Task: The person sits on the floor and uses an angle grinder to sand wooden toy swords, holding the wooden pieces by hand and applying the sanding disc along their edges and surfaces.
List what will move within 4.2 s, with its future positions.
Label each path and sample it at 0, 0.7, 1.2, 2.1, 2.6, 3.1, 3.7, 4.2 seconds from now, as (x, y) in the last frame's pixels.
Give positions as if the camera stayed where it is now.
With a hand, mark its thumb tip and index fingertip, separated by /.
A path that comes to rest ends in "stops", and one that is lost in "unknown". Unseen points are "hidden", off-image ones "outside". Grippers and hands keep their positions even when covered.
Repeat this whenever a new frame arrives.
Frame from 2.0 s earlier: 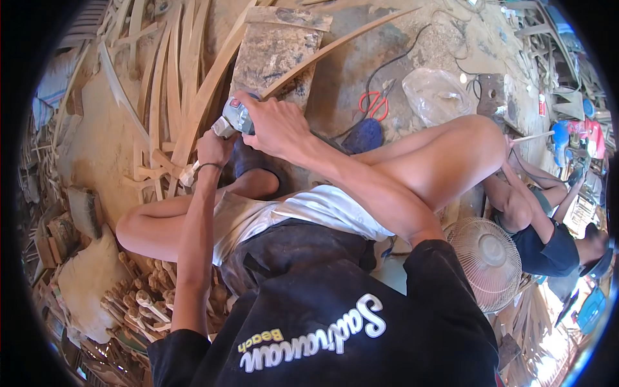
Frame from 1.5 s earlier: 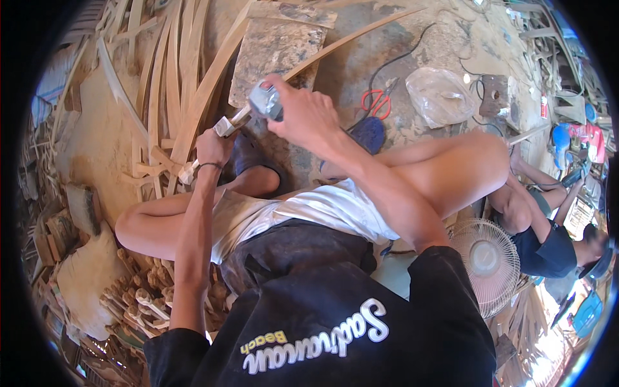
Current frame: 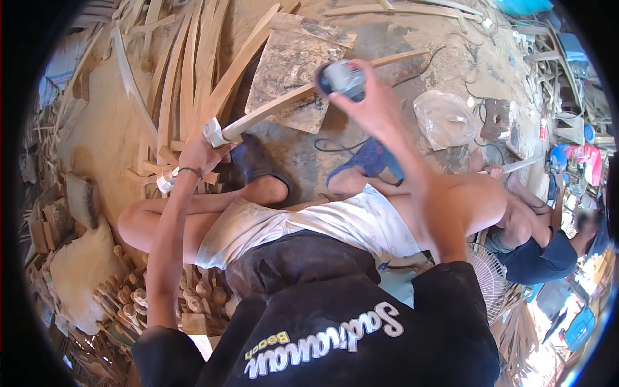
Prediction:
wooden toy sword: (273, 106) (243, 112) (253, 104) (218, 122) (204, 121) (205, 124) (200, 132) (197, 131)
blue and silver angle grinder: (348, 84) (285, 115) (386, 84) (336, 85) (291, 103) (371, 75) (341, 83) (369, 80)
left hand: (232, 144)/(222, 138) (186, 148)/(184, 137) (188, 142)/(185, 134) (154, 171)/(150, 163) (137, 175)/(131, 166) (138, 174)/(134, 166) (134, 191)/(129, 180) (127, 184)/(125, 176)
right hand: (335, 95)/(355, 65) (281, 132)/(290, 96) (370, 86)/(395, 68) (327, 95)/(350, 71) (287, 116)/(306, 86) (359, 82)/(384, 64) (331, 97)/(351, 73) (358, 87)/(381, 71)

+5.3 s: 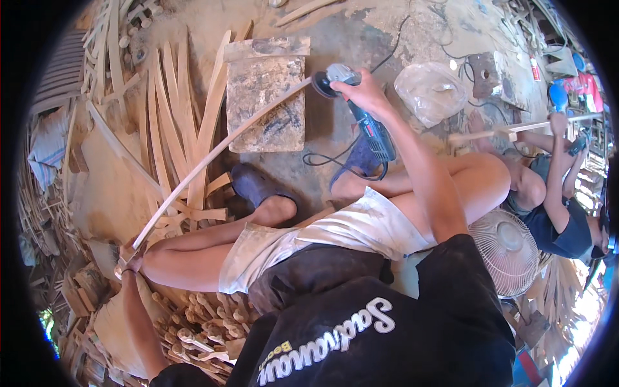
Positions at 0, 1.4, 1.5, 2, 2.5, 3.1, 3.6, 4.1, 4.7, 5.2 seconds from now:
wooden toy sword: (195, 171) (214, 154) (212, 159) (238, 149) (252, 130) (251, 131) (243, 140) (259, 124) (247, 136) (244, 138)
blue and silver angle grinder: (361, 109) (396, 104) (393, 101) (279, 119) (211, 177) (209, 180) (274, 135) (238, 160) (299, 123) (366, 90)
left hand: (146, 240)/(140, 233) (157, 212)/(142, 198) (162, 222)/(152, 212) (199, 188)/(192, 181) (203, 184)/(194, 180) (202, 185)/(194, 179) (204, 185)/(198, 179) (201, 185)/(193, 183) (202, 186)/(198, 177) (198, 186)/(193, 177)
right hand: (332, 85)/(350, 75) (389, 57)/(394, 66) (383, 58)/(390, 64) (272, 139)/(275, 95) (219, 192)/(204, 155) (218, 195)/(202, 158) (277, 155)/(273, 115) (243, 179)/(239, 140) (294, 141)/(304, 102) (349, 97)/(371, 74)

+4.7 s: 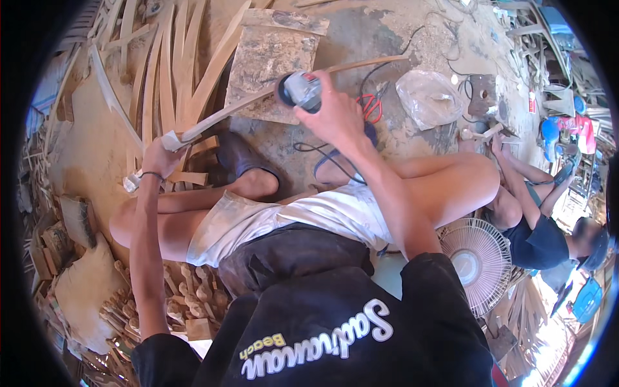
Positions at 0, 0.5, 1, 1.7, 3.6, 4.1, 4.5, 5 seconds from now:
wooden toy sword: (244, 102) (241, 103) (207, 118) (195, 123) (181, 133) (180, 134) (183, 134) (202, 127)
blue and silver angle grinder: (306, 93) (375, 79) (242, 110) (372, 74) (368, 118) (377, 113) (377, 109) (394, 115)
left hand: (186, 144)/(184, 135) (182, 144)/(179, 134) (147, 168)/(143, 156) (133, 175)/(127, 163) (118, 190)/(113, 180) (118, 185)/(117, 176) (110, 191)/(104, 165) (203, 145)/(190, 120)
right hand: (297, 109)/(315, 74) (358, 81)/(383, 66) (244, 128)/(256, 88) (357, 75)/(384, 65) (353, 84)/(374, 75) (362, 78)/(371, 84) (390, 69)/(381, 79) (416, 79)/(403, 88)

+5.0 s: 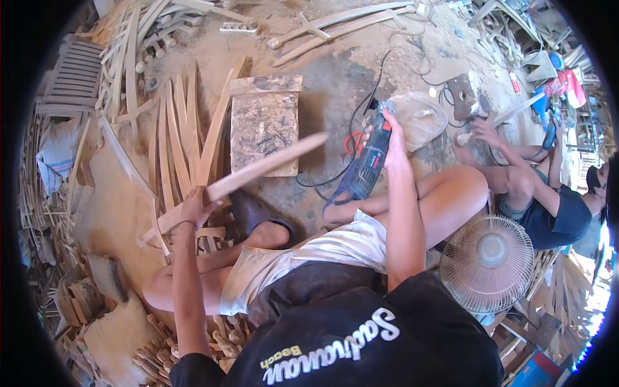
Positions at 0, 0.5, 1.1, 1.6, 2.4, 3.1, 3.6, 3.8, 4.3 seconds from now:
wooden toy sword: (217, 191) (235, 187) (234, 189) (233, 186) (210, 206) (208, 207) stops
blue and silver angle grinder: (375, 146) (369, 156) (349, 149) (359, 153) (291, 156) (321, 129) (339, 123) (328, 126) (333, 122)
left hand: (220, 206)/(205, 186) (244, 194)/(224, 191) (242, 197)/(224, 190) (243, 202)/(238, 192) (208, 213)/(201, 206) stops
right hand: (384, 106)/(376, 118) (384, 115)/(373, 129) (357, 112)/(344, 126) (373, 118)/(358, 130) (291, 166)/(299, 136) (315, 139)/(330, 114) (330, 131)/(345, 111) (320, 136)/(335, 114) (325, 131)/(341, 111)

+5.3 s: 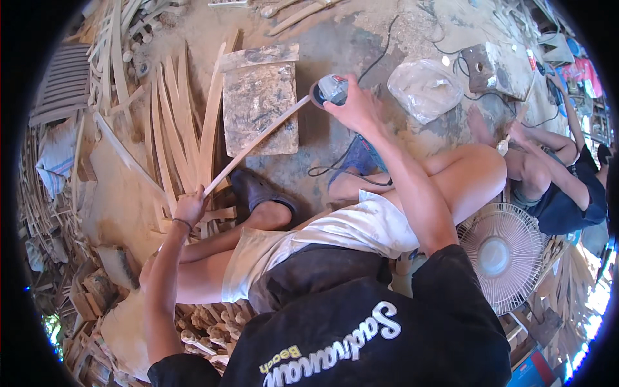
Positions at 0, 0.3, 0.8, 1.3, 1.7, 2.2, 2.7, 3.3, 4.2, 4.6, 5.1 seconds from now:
wooden toy sword: (207, 191) (210, 190) (206, 192) (204, 180) (222, 184) (233, 183) (236, 181) (234, 180) (225, 166) (234, 166) (234, 167)
blue and silver angle grinder: (335, 92) (359, 120) (355, 124) (368, 116) (370, 117) (367, 120) (347, 130) (348, 129) (391, 121) (380, 123) (373, 106)
left hand: (207, 194)/(201, 186) (212, 194)/(204, 187) (208, 198)/(201, 189) (205, 190)/(196, 176) (230, 194)/(209, 176) (245, 188)/(226, 182) (242, 189)/(227, 181) (241, 188)/(226, 179) (233, 167)/(229, 162) stops
right hand: (327, 103)/(345, 76) (336, 97)/(356, 79) (327, 98)/(338, 94) (365, 75)/(359, 90) (376, 77)/(365, 91) (376, 79)/(362, 95) (360, 88)/(341, 105) (357, 85)/(342, 100) (384, 76)/(391, 87) (355, 88)/(376, 71) (345, 78)/(361, 68)

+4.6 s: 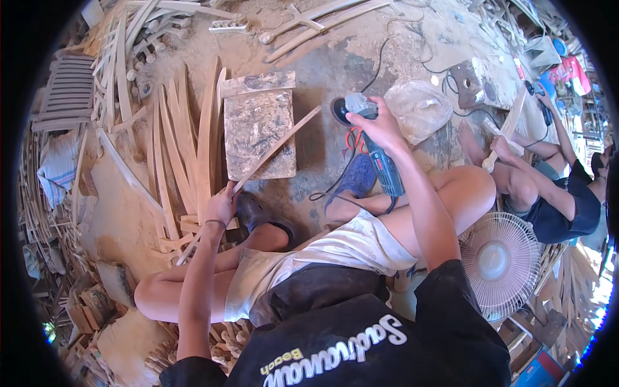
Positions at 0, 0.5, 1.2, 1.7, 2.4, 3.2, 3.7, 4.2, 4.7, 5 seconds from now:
wooden toy sword: (235, 189) (235, 189) (233, 189) (239, 186) (249, 193) (246, 189) (246, 196) stops
blue and silver angle grinder: (373, 146) (367, 131) (368, 130) (375, 134) (375, 138) (367, 147) (330, 130) (341, 113) (327, 121) (332, 116)
left hand: (238, 192)/(234, 185) (237, 190)/(232, 185) (236, 192)/(231, 187) (243, 190)/(234, 179) (259, 193)/(241, 188) (254, 197)/(241, 193) (247, 198)/(242, 192) (244, 201)/(239, 195) stops
right hand: (349, 114)/(368, 97) (340, 104)/(355, 94) (341, 103)/(349, 105) (374, 97)/(367, 110) (384, 99)/(371, 116) (365, 105)/(359, 119) (322, 141)/(334, 110) (332, 123)/(348, 97) (324, 130)/(338, 102) (324, 128)/(339, 100)

